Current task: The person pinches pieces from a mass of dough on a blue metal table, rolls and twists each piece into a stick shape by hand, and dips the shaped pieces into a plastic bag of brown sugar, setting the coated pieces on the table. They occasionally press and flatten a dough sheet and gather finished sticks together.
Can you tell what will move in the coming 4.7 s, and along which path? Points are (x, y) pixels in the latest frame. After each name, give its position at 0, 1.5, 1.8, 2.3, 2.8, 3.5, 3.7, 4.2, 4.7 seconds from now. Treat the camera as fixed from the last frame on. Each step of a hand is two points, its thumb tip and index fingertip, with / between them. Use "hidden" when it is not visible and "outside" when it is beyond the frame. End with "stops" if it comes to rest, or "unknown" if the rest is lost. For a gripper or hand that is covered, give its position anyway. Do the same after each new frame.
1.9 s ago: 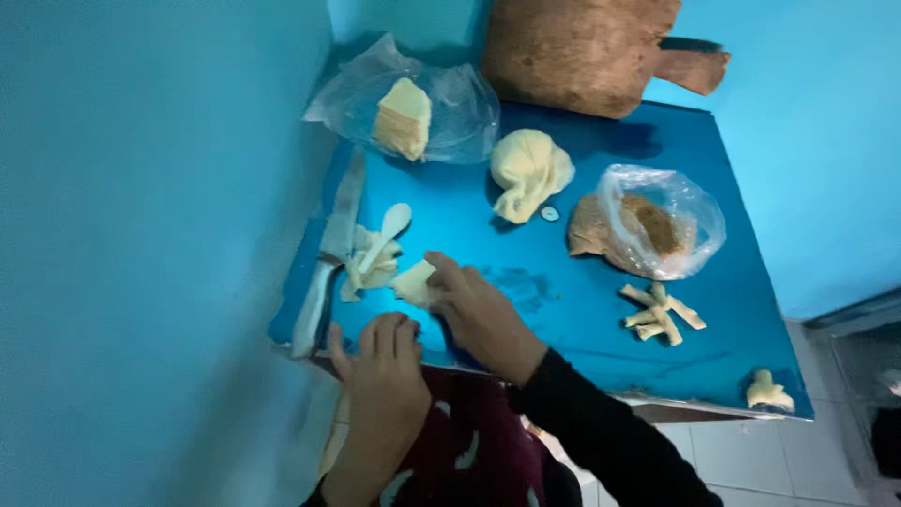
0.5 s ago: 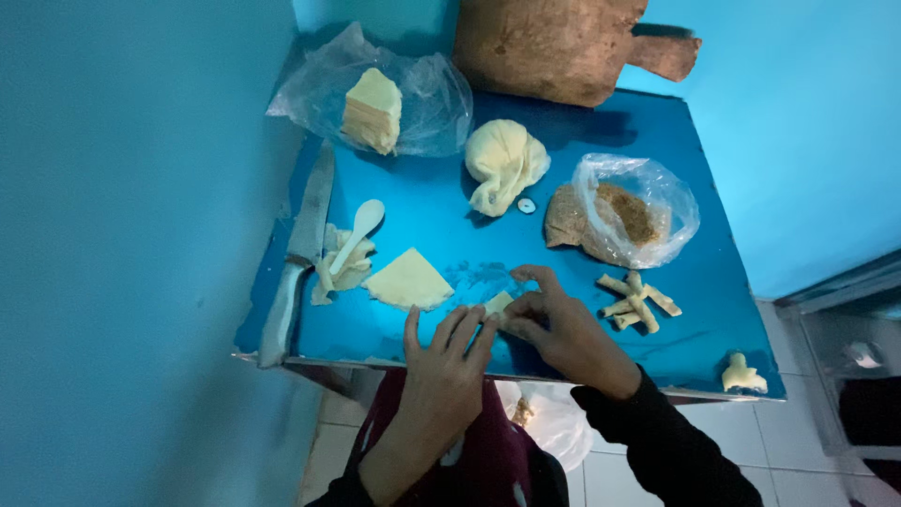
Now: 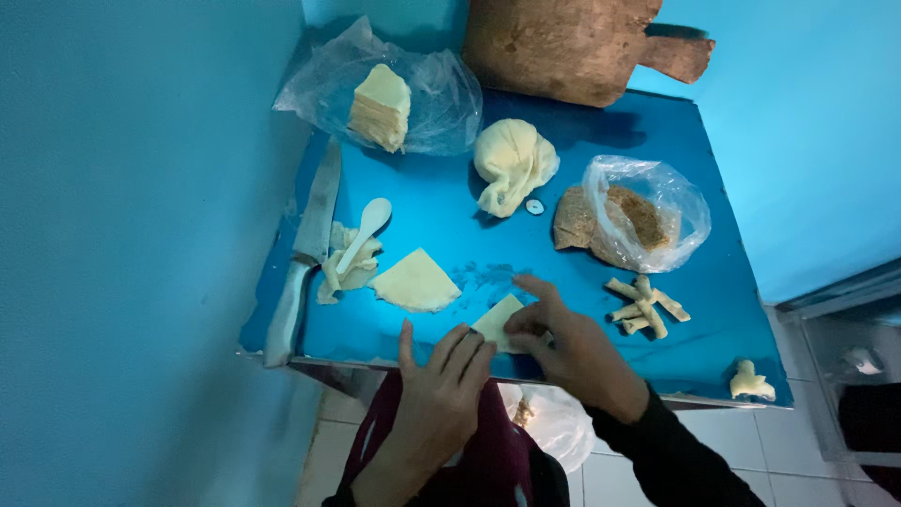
thin pale dough wrapper: (500, 324) (505, 328) (502, 338) (500, 329) (507, 330) (509, 313) (517, 323) stops
thin pale dough wrapper: hidden hidden hidden hidden (478, 330) (410, 282) (404, 282) (387, 284) (387, 284)
left hand: (483, 373)/(488, 348) (499, 345)/(499, 339) (489, 339)/(500, 342) (491, 343)/(494, 343) (482, 331)/(481, 335) (426, 296)/(409, 269) (417, 299)/(395, 252) (495, 378)/(500, 344) (495, 376)/(502, 345)
right hand: (516, 340)/(517, 281) (518, 335)/(541, 292) (522, 337)/(536, 292) (518, 339)/(541, 285) (535, 327)/(547, 284) (517, 320)/(529, 277) (557, 316)/(568, 260) (557, 318)/(507, 296) (550, 313)/(513, 283)

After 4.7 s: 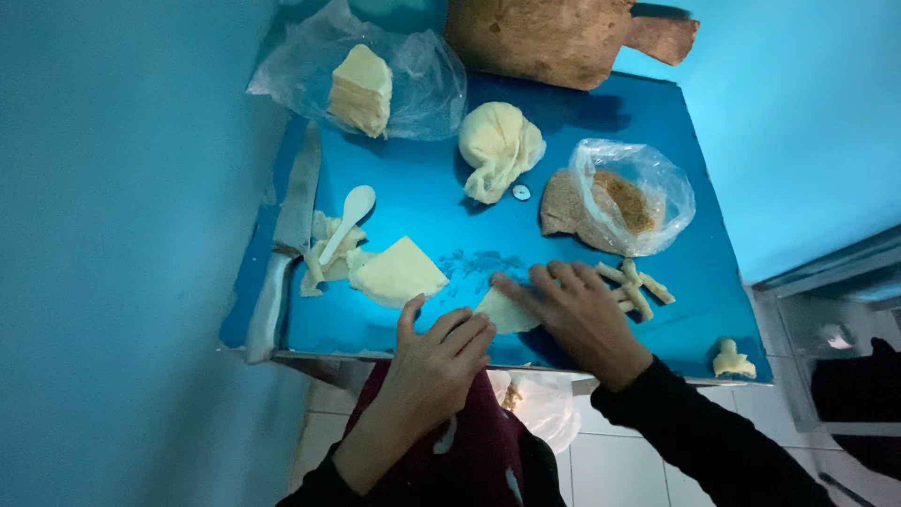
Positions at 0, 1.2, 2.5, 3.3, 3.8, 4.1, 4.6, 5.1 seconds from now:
left hand: (485, 363)/(491, 332) (485, 319)/(470, 304) (481, 323)/(470, 302) (489, 319)/(499, 305) (485, 306)/(496, 298) (495, 332)/(492, 304) (494, 331)/(499, 316) (486, 317)/(495, 308)
right hand: (539, 299)/(501, 270) (550, 259)/(552, 254) (544, 317)/(533, 258) (535, 336)/(527, 263) (532, 305)/(531, 233) (557, 323)/(575, 262) (544, 319)/(547, 262) (544, 317)/(522, 256)

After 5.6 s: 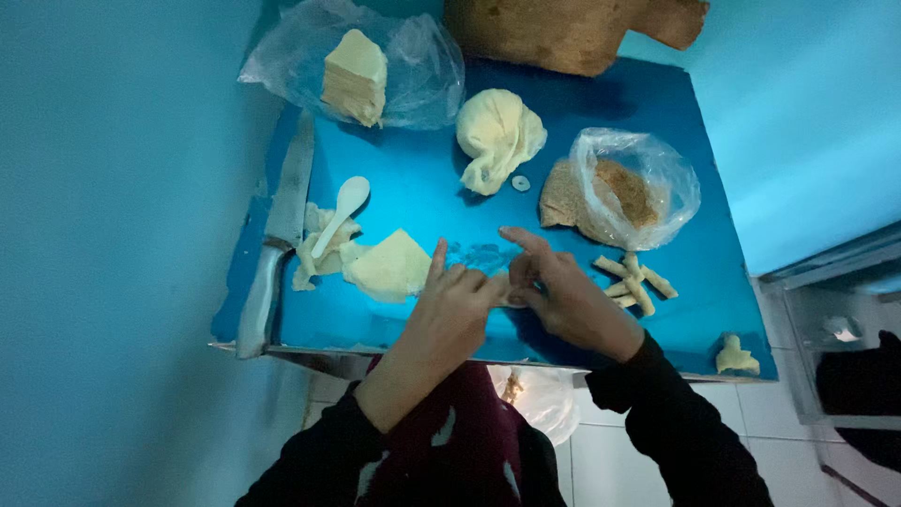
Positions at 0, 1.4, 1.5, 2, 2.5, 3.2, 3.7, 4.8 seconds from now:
thin pale dough wrapper: (507, 290) (505, 279) (506, 279) (499, 261) (497, 276) (485, 322) (483, 324) (493, 313)
left hand: (484, 298)/(501, 279) (477, 292)/(480, 286) (480, 285)/(481, 282) (508, 288)/(486, 220) (472, 296)/(461, 252) (475, 307)/(477, 275) (476, 312)/(475, 280) (485, 321)/(476, 280)
right hand: (516, 295)/(503, 234) (527, 291)/(512, 241) (523, 291)/(513, 245) (547, 291)/(518, 236) (506, 282)/(529, 210) (501, 321)/(524, 249) (499, 321)/(517, 257) (521, 301)/(528, 251)

